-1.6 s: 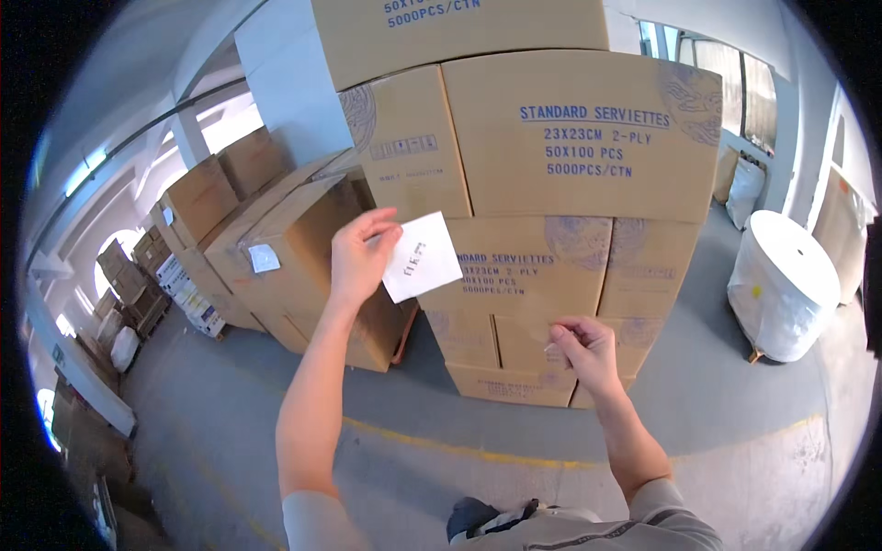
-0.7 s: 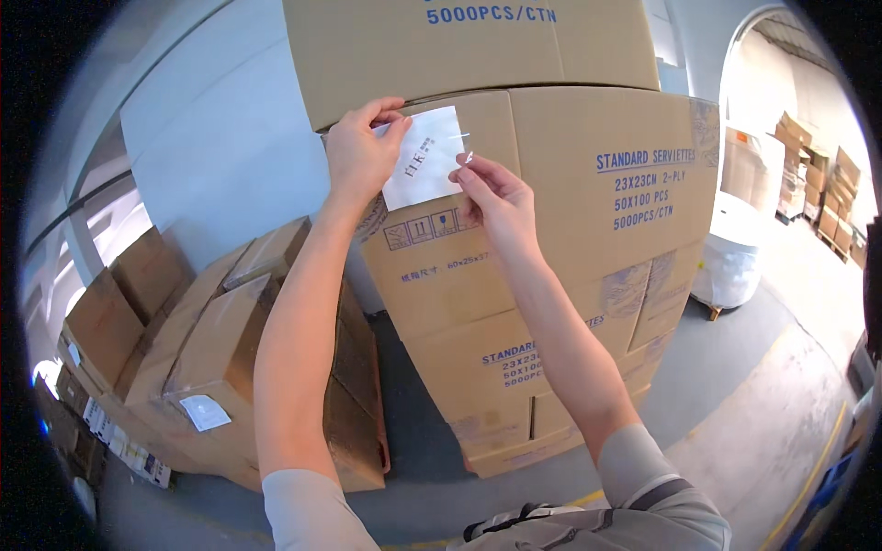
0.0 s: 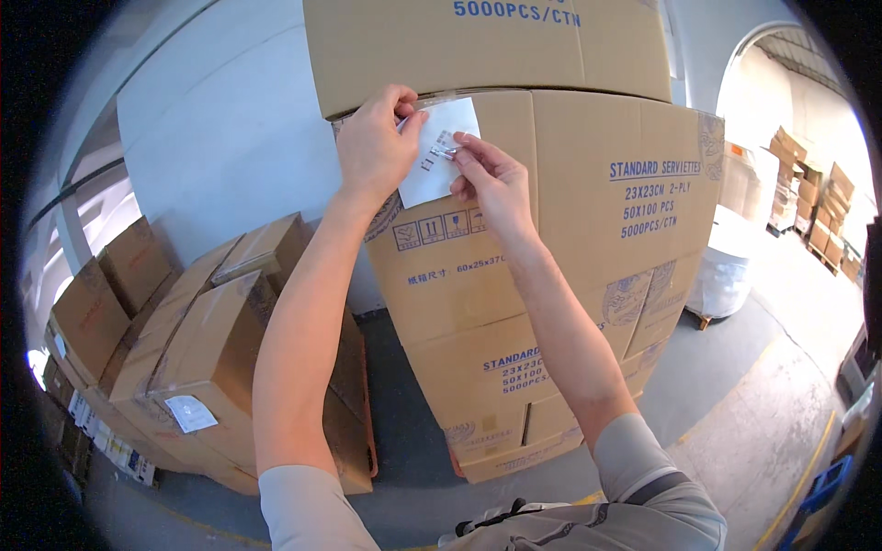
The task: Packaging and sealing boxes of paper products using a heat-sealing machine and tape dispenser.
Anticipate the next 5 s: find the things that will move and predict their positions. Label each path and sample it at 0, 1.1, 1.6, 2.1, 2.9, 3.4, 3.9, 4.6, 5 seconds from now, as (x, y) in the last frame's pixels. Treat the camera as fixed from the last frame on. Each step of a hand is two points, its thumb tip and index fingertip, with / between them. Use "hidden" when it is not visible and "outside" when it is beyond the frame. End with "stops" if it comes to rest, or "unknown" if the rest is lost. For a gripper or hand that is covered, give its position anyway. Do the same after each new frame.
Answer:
strip of clear tape: (446, 145) (441, 147) (439, 148) (438, 176) (459, 228) (491, 225) hidden hidden hidden
left hand: (427, 116)/(414, 102) (419, 116)/(427, 104) (421, 117)/(432, 107) (443, 131)/(428, 111) (447, 158)/(435, 110) (445, 266)/(445, 203) (459, 288)/(446, 227) (504, 431)/(486, 392) (511, 481)/(493, 456)
right hand: (465, 153)/(459, 140) (452, 145)/(447, 144) (451, 149)/(446, 146) (453, 169)/(451, 163) (465, 219)/(478, 217) (494, 226)/(501, 213) (432, 133)/(454, 87) (436, 257)/(438, 192) (432, 214)/(436, 157)

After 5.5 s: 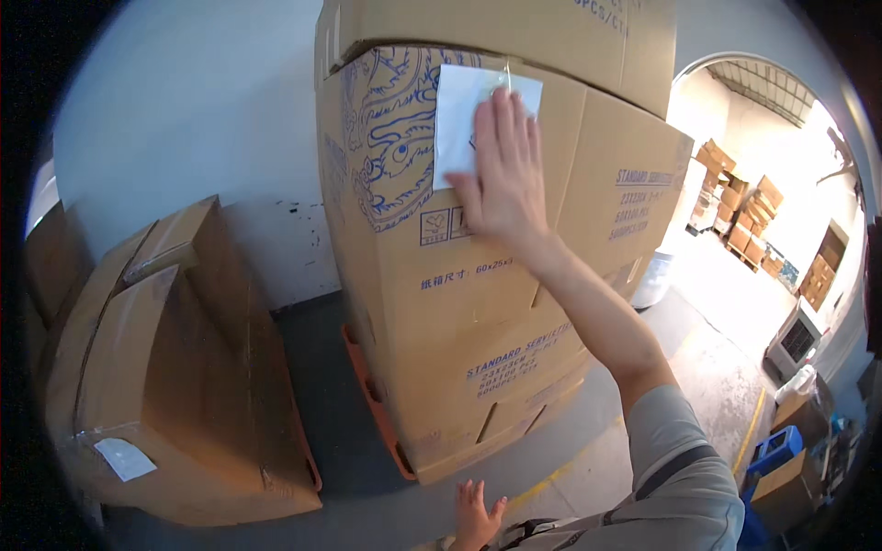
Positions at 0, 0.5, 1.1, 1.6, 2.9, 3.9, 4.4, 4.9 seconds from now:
left hand: (510, 502)/(484, 484) (548, 497)/(527, 483) (516, 427)/(500, 405) (505, 114)/(496, 58) (715, 362)/(710, 365) (847, 311)/(847, 312) (839, 344)/(837, 346) (819, 391)/(818, 394)
right hand: (447, 177)/(490, 105) (455, 262)/(468, 193) (512, 324)/(508, 297) (598, 517)/(607, 515) (704, 504)/(701, 507) (737, 480)/(733, 485) (760, 456)/(756, 460) (784, 448)/(781, 452)

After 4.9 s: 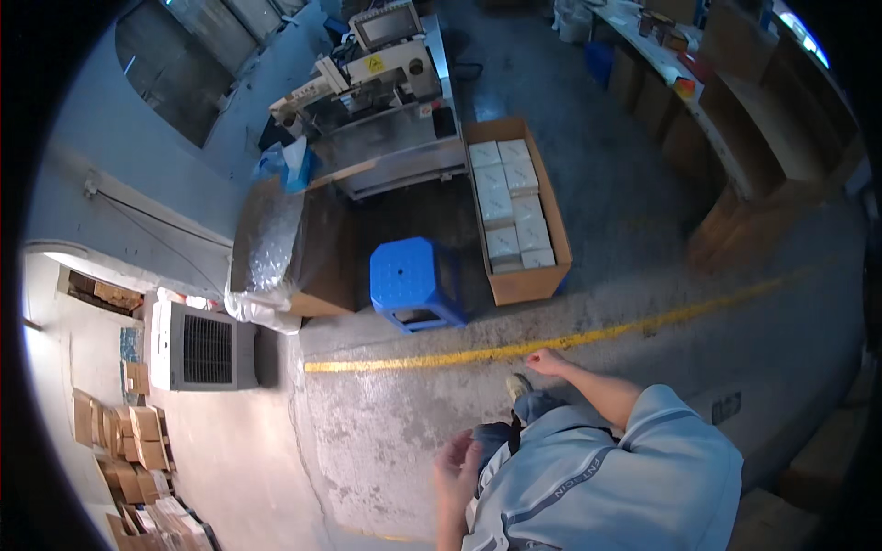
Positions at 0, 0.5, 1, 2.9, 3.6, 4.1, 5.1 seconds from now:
left hand: (479, 445)/(475, 434) (414, 337)/(413, 331) (353, 254)/(356, 257) (398, 158)/(387, 144) (379, 167)/(381, 159) (348, 97)/(347, 90) (307, 142)/(307, 135)
right hand: (528, 365)/(533, 364) (535, 343)/(540, 347) (484, 254)/(493, 252) (482, 203)/(489, 207) (488, 194)/(496, 200) (435, 164)/(438, 161) (395, 146)/(399, 140)

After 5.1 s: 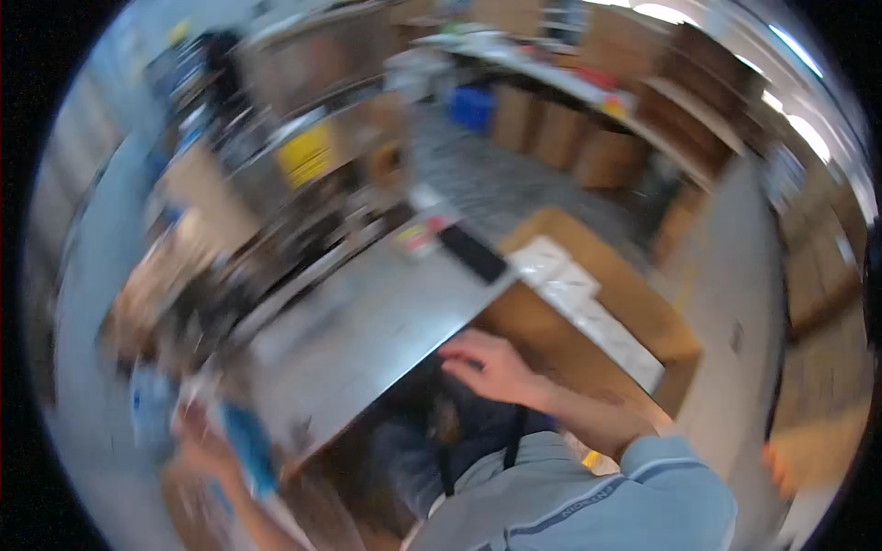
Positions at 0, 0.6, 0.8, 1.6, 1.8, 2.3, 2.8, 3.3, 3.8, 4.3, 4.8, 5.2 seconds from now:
clear plastic bag: (197, 399) (351, 427) (377, 425) (388, 412) (385, 419) (372, 415) (317, 362) (283, 325) (292, 328) (293, 322) (294, 318) hidden
left hand: (203, 421)/(190, 402) (350, 439)/(349, 434) (370, 430)/(371, 431) (388, 425)/(385, 416) (366, 428)/(360, 425) (355, 430)/(352, 433) (276, 331)/(278, 339) (265, 298)/(254, 286) (361, 376)/(329, 365) (355, 371)/(327, 363) (353, 376)/(318, 368) (333, 378)/(292, 379)
right hand: (452, 369)/(450, 353) (348, 403)/(347, 395) (382, 402)/(383, 395) (410, 414)/(415, 407) (420, 417)/(421, 412) (412, 389)/(413, 385) (321, 299)/(326, 297) (282, 289)/(286, 278) (295, 305)/(283, 280) (295, 301)/(282, 278) (281, 285)/(272, 266) (283, 281)/(276, 263)

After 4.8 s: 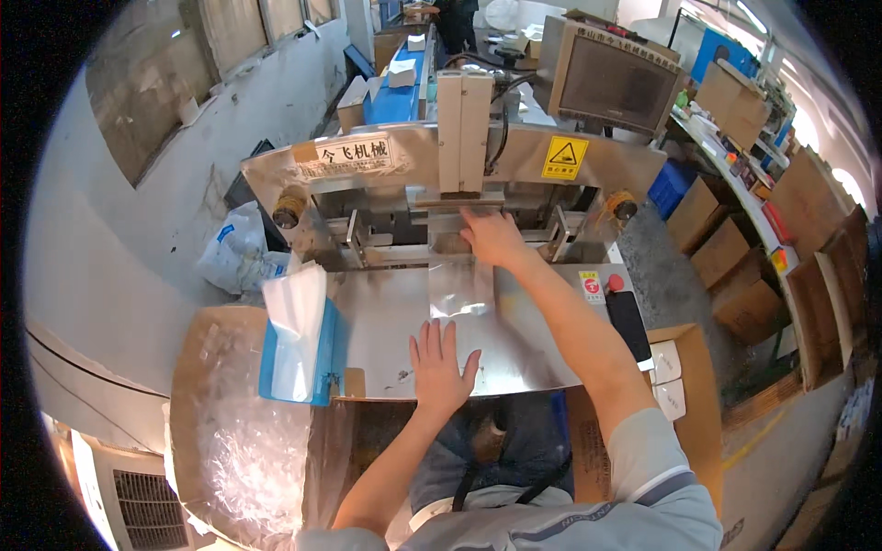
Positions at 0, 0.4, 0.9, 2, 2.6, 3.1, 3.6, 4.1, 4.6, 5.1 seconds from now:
wrapped pack of white napkins: hidden (462, 280) (462, 280) (488, 364) (520, 356) (510, 369) (505, 364) (501, 395) (579, 449) (674, 420)
left hand: (480, 357)/(455, 328) (464, 346)/(429, 322) (463, 346)/(431, 322) (456, 355)/(446, 337) (462, 313)/(458, 300) (433, 247)/(428, 248) (188, 412)/(174, 415) (492, 410)/(472, 371) (572, 475)/(585, 433) (551, 407)/(557, 385)
right hand: (468, 236)/(468, 213) (472, 233)/(474, 213) (514, 313)/(524, 287) (517, 413)/(516, 380) (543, 362)/(540, 342) (538, 371)/(541, 340) (534, 368)/(534, 339) (532, 411)/(531, 376) (576, 482)/(605, 415) (682, 435)/(695, 420)

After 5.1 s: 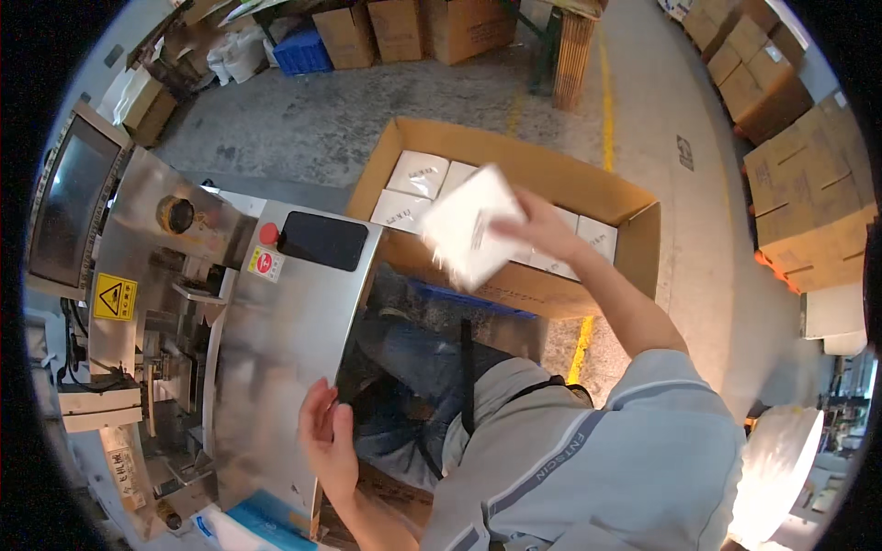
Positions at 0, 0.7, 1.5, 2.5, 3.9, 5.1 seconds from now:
wrapped pack of white napkins: (473, 227) (518, 202) (519, 187) (513, 202) (593, 264) (586, 275)
left hand: (349, 409)/(330, 388) (265, 528)/(262, 519) (240, 539)/(242, 550) (221, 519)/(222, 523) (216, 547)/(212, 549) (216, 550)/(213, 547)
right hand: (496, 231)/(496, 195) (530, 218)/(538, 229) (545, 198)/(546, 178) (549, 200)/(547, 201) (599, 264)/(610, 260) (587, 275)/(590, 274)

